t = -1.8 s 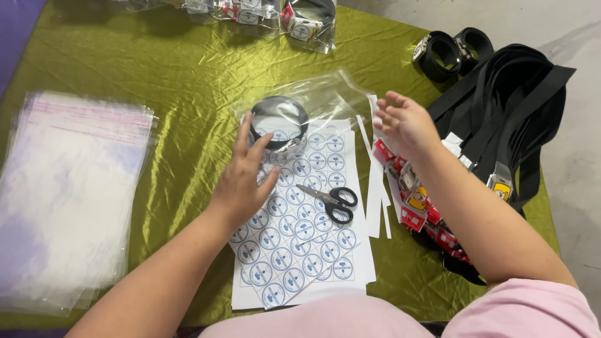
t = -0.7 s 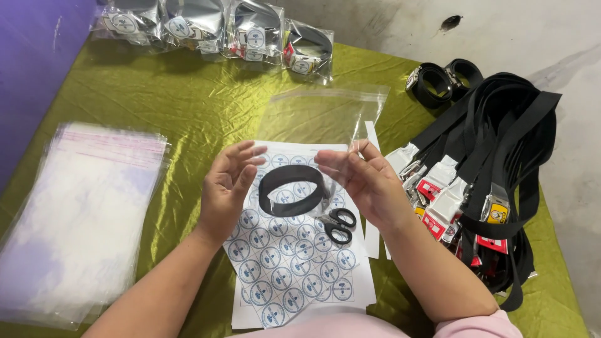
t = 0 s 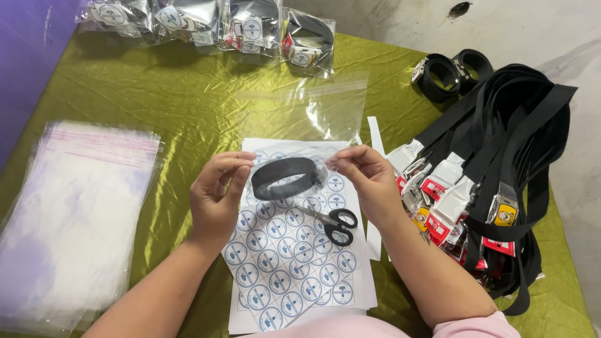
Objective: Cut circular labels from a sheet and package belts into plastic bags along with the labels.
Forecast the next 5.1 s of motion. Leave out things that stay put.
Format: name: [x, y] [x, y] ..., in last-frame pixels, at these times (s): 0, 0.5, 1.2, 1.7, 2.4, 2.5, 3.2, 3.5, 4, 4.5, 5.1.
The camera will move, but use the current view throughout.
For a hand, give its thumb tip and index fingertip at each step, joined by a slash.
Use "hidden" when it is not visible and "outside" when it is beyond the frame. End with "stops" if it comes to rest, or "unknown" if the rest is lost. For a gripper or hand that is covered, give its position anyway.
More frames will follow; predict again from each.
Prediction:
coiled black belt in clear bag: [285, 178] [282, 169] [283, 179] [297, 170] [292, 159] [291, 159] [306, 135] [327, 39] [308, 21] [303, 22] [304, 17]
left hand: [246, 166]/[250, 165] [250, 167]/[246, 163] [241, 171]/[235, 188] [258, 180]/[241, 153] [268, 173]/[264, 160] [266, 172]/[260, 160] [262, 162]/[262, 149] [265, 169]/[266, 156] [259, 165]/[262, 153] [259, 166]/[262, 157] [262, 168]/[267, 163]
right hand: [337, 162]/[338, 154] [337, 159]/[339, 154] [333, 170]/[326, 159] [321, 179]/[320, 158] [320, 168]/[315, 157] [321, 168]/[316, 156] [333, 148]/[332, 138] [347, 45]/[356, 30] [326, 23]/[333, 18] [319, 4]/outside [285, 24]/[289, 7]

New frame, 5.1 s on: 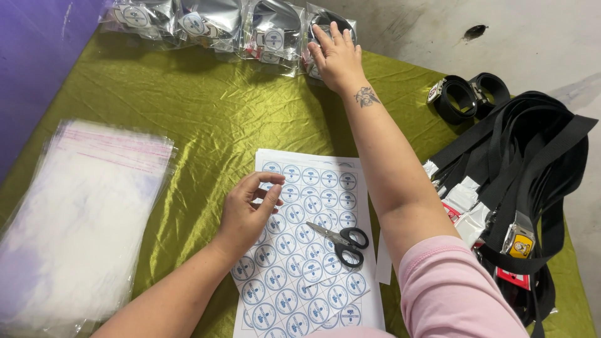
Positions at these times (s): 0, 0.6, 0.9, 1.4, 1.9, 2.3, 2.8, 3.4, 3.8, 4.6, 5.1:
coiled black belt in clear bag: [329, 38] [337, 53] stops
black belt with brown buckle and red tag: hidden hidden [463, 197] [479, 202] [432, 180] [348, 206] [337, 207] [323, 228] [305, 208] [298, 190] [279, 215]
left hand: [279, 189]/[284, 183] [308, 250]/[309, 196] [309, 242]/[308, 192] [310, 239]/[310, 195] [322, 238]/[325, 196] [294, 205]/[297, 182] [285, 194]/[285, 175] [314, 237]/[310, 216] [269, 175]/[281, 186] [208, 159]/[232, 171] [325, 247]/[326, 207]
right hand: [310, 43]/[314, 26] [375, 75]/[377, 42] [473, 153]/[462, 130] [496, 205]/[485, 190] [443, 181]/[457, 178] [353, 213]/[352, 190] [337, 208]/[334, 206] [318, 231]/[323, 226] [344, 209]/[343, 203] [354, 201]/[357, 196] [335, 225]/[336, 222]

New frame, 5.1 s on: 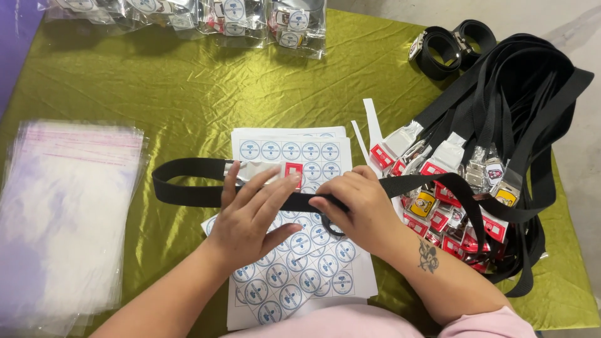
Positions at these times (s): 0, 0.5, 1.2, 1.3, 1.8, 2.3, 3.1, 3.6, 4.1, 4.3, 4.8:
black belt with brown buckle and red tag: [254, 195] [250, 170] [247, 201] [243, 211] [238, 187] [239, 174] [257, 167] [261, 166] [269, 172] [274, 175] [265, 169]
left hand: [304, 222]/[299, 181] [200, 172]/[198, 156] [117, 185]/[142, 184] [131, 195]/[154, 188] [286, 215]/[272, 210] [277, 205]/[271, 195] [280, 199]/[275, 194] [274, 192]/[266, 194] [272, 195]/[278, 171] [270, 204]/[265, 200] [264, 195]/[260, 192]
right hand: [314, 199]/[315, 195] [341, 187]/[343, 184] [377, 210]/[369, 207] [380, 197]/[368, 203] [365, 184]/[356, 177] [343, 157]/[337, 127] [317, 191]/[308, 190] [306, 201]/[297, 196] [330, 187]/[321, 195] [326, 184]/[313, 188] [327, 229]/[328, 220]

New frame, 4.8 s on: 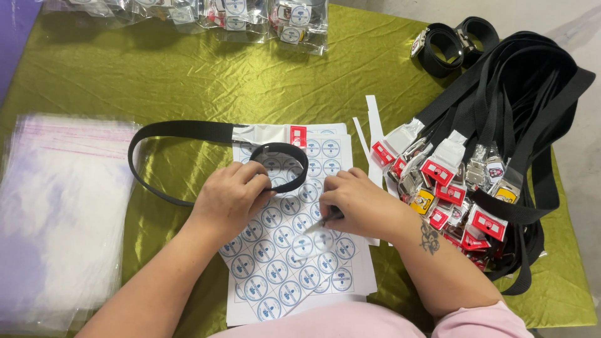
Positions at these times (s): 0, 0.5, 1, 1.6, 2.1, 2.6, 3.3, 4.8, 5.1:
black belt with brown buckle and red tag: [268, 164] [285, 171] [289, 171] [290, 182] [296, 176] [299, 172] [285, 184] [304, 144] [303, 145]
left hand: [266, 191]/[262, 187] [275, 201]/[274, 187] [279, 202]/[280, 197] [277, 204]/[276, 184] [276, 201]/[277, 180] [280, 199]/[280, 178] [252, 172]/[251, 157] [165, 151]/[120, 117] [134, 166]/[126, 161]
right hand: [329, 226]/[330, 217] [327, 195]/[318, 196] [303, 211]/[298, 200] [332, 184]/[324, 189] [321, 198]/[311, 196] [298, 204]/[291, 194] [313, 201]/[298, 193] [310, 178]/[312, 166] [295, 175]/[303, 163]

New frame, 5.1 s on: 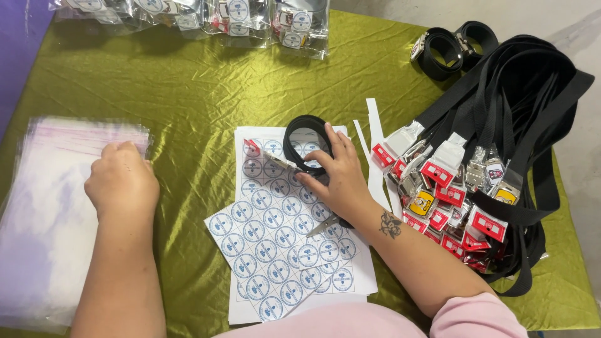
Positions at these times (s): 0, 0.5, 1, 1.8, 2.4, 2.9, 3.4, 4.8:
black belt with brown buckle and red tag: [306, 146] [306, 146] [318, 140] [317, 139] [317, 140] [304, 152] [305, 152] [302, 181]
clear plastic bag: [80, 211] [78, 212] [183, 151] [167, 164] [204, 129] [239, 119] [219, 119] [253, 121]
left hand: [140, 167]/[133, 162] [149, 159]/[144, 165] [252, 176]/[253, 175] [233, 173]/[229, 172] [250, 165]/[250, 163] [248, 171]/[250, 167] [229, 158]/[239, 148] [265, 177]/[283, 155]
right hand: [299, 176]/[307, 164] [306, 167]/[306, 159] [317, 161]/[319, 152] [317, 156]/[322, 137] [322, 154]/[324, 140] [311, 166]/[310, 152] [312, 166]/[311, 152] [301, 174]/[294, 170]

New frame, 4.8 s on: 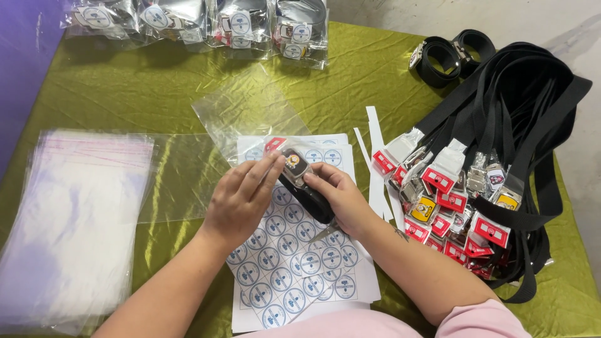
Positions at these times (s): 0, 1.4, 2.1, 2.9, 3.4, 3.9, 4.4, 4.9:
black belt with brown buckle and red tag: [303, 185] [267, 180] [263, 167] [269, 160] [272, 163] [277, 168] [272, 169] [269, 168]
clear plastic bag: [255, 127] [246, 139] [248, 152] [255, 151] [270, 165] [278, 171] [274, 166] [271, 167]
left hand: [267, 182]/[285, 159] [295, 183]/[288, 170] [236, 161]/[250, 163] [271, 186]/[264, 153] [230, 175]/[261, 148] [265, 193]/[265, 151] [261, 193]/[257, 148] [262, 188]/[268, 153]
right hand: [303, 178]/[296, 174] [282, 204]/[279, 182] [287, 206]/[287, 183] [311, 197]/[297, 188] [304, 192]/[294, 184] [292, 204]/[282, 192] [292, 204]/[286, 195] [294, 206]/[298, 167]

